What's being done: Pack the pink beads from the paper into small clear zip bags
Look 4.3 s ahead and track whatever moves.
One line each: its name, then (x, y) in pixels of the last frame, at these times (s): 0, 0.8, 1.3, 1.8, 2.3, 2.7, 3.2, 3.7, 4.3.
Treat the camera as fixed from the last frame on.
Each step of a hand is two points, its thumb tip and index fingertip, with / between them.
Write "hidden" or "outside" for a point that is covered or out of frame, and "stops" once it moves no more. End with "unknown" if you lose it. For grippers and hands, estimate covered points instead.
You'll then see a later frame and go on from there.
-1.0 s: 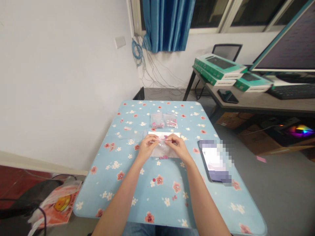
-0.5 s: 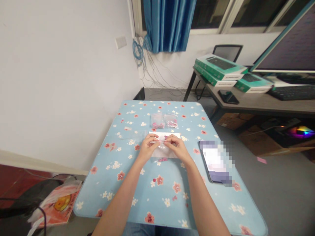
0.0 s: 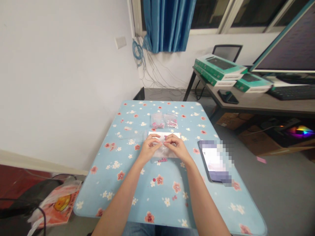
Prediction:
small clear zip bag with pink beads: (162, 151) (163, 150) (163, 150) (160, 146) (174, 119) (171, 119) stops
left hand: (162, 143)/(162, 145) (160, 141)/(160, 143) (160, 141)/(159, 144) (153, 136)/(154, 139) (150, 134)/(151, 137) (150, 134)/(151, 137) (151, 135)/(151, 137) (145, 138)/(143, 131) (150, 145)/(144, 131)
right hand: (164, 143)/(165, 145) (167, 142)/(168, 144) (168, 142)/(169, 144) (164, 147)/(164, 146) (177, 121)/(178, 121) (175, 118)/(176, 116) (185, 130)/(186, 127) (181, 133)/(182, 131) (181, 133)/(181, 131)

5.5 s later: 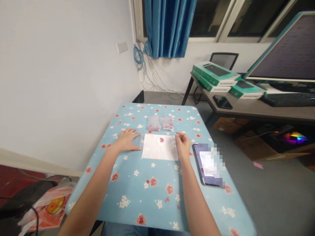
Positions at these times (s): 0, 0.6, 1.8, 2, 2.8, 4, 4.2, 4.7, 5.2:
small clear zip bag: (136, 140) (147, 143) (152, 147) (152, 147) (152, 146) (152, 147) (152, 147) (152, 146) (150, 143)
left hand: (141, 149)/(141, 134) (153, 149)/(149, 135) (159, 154)/(156, 140) (159, 154)/(156, 140) (159, 153)/(156, 140) (160, 154)/(156, 141) (159, 154)/(156, 141) (159, 153)/(156, 140) (157, 149)/(153, 137)
right hand: (177, 136)/(177, 133) (167, 141)/(165, 140) (162, 142)/(161, 142) (159, 144)/(159, 143) (165, 143)/(164, 142) (158, 145)/(158, 146) (159, 144)/(159, 145) (164, 143)/(162, 141) (164, 143)/(163, 143)

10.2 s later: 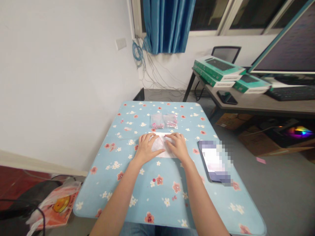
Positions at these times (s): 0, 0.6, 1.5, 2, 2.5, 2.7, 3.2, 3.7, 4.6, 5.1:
pink beads: hidden hidden (166, 140) (163, 141) (155, 148) (152, 151) (158, 157) stops
left hand: (164, 150)/(159, 137) (163, 150)/(159, 137) (164, 150)/(159, 137) (164, 150)/(159, 137) (154, 139)/(152, 131) (145, 131)/(155, 133) (152, 134)/(158, 140) (154, 136)/(153, 138) (156, 137)/(154, 139) (156, 137)/(154, 139)

